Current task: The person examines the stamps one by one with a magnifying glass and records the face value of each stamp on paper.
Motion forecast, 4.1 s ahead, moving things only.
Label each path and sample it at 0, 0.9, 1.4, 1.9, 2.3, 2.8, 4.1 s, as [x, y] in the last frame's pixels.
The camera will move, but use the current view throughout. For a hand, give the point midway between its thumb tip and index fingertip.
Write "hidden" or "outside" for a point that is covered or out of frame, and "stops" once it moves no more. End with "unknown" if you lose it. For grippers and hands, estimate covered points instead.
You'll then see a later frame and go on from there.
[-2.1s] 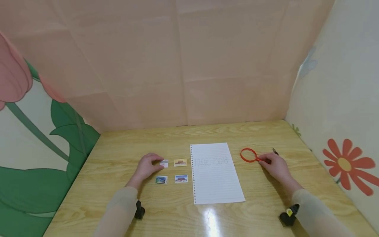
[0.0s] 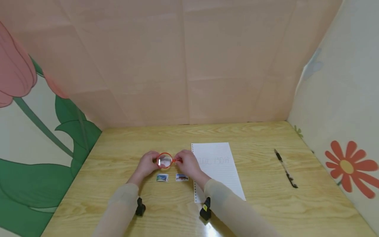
red magnifying glass: [168, 161] [169, 161] [169, 161] [170, 161] [188, 157] [232, 152] [251, 151]
right hand: [182, 162] [183, 162] [183, 162] [184, 162] [203, 159] [247, 155] [265, 155]

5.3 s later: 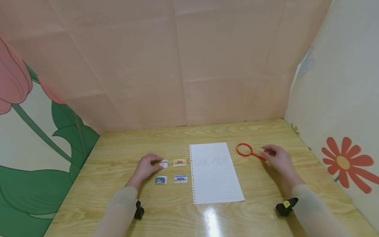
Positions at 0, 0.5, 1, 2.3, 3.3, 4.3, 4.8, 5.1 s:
black and clear pen: [284, 168] [284, 168] [284, 168] [283, 167] [283, 164] [252, 169] [245, 163] [239, 158]
left hand: [170, 163] [170, 163] [170, 163] [170, 163] [170, 163] [195, 180] [204, 189] [204, 190]
right hand: [270, 150] [282, 150] [285, 153] [284, 157] [284, 155] [251, 155] [239, 157] [231, 159]

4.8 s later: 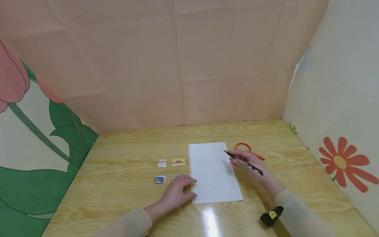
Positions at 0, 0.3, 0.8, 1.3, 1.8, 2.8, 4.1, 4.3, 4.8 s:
black and clear pen: [244, 163] [238, 157] [223, 164] [216, 167] [214, 167] [213, 166] [213, 170] [214, 169] [218, 166]
right hand: [238, 157] [230, 159] [215, 168] [210, 173] [210, 173] [209, 170] [209, 175] [210, 174] [213, 171]

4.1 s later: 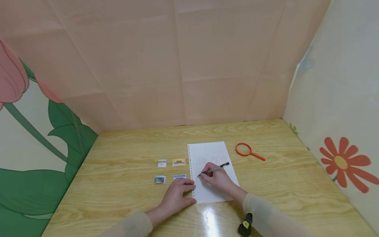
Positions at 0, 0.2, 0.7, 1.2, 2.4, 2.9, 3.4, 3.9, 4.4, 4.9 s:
black and clear pen: [214, 170] [214, 169] [219, 166] [218, 166] [220, 167] [218, 165] [217, 166] [222, 165] stops
right hand: [209, 175] [210, 174] [214, 171] [213, 171] [216, 172] [214, 170] [213, 171] [217, 170] stops

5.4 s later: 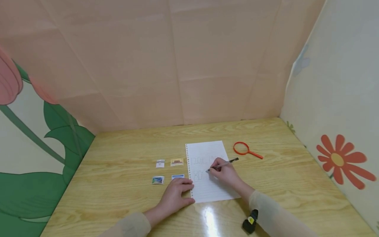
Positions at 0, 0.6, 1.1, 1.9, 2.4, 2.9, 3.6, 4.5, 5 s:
black and clear pen: [223, 165] [220, 167] [223, 166] [222, 166] [221, 170] [221, 170] [240, 165] [254, 171] [258, 173]
right hand: [219, 170] [216, 172] [219, 172] [217, 172] [216, 176] [216, 177] [231, 166] [252, 159] [253, 158]

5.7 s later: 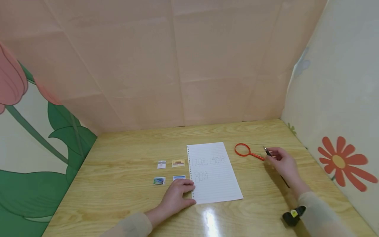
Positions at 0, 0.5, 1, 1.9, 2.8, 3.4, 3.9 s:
black and clear pen: [276, 167] [283, 165] [283, 166] [283, 167] [287, 169] stops
right hand: [274, 153] [282, 152] [283, 153] [284, 153] [261, 152] stops

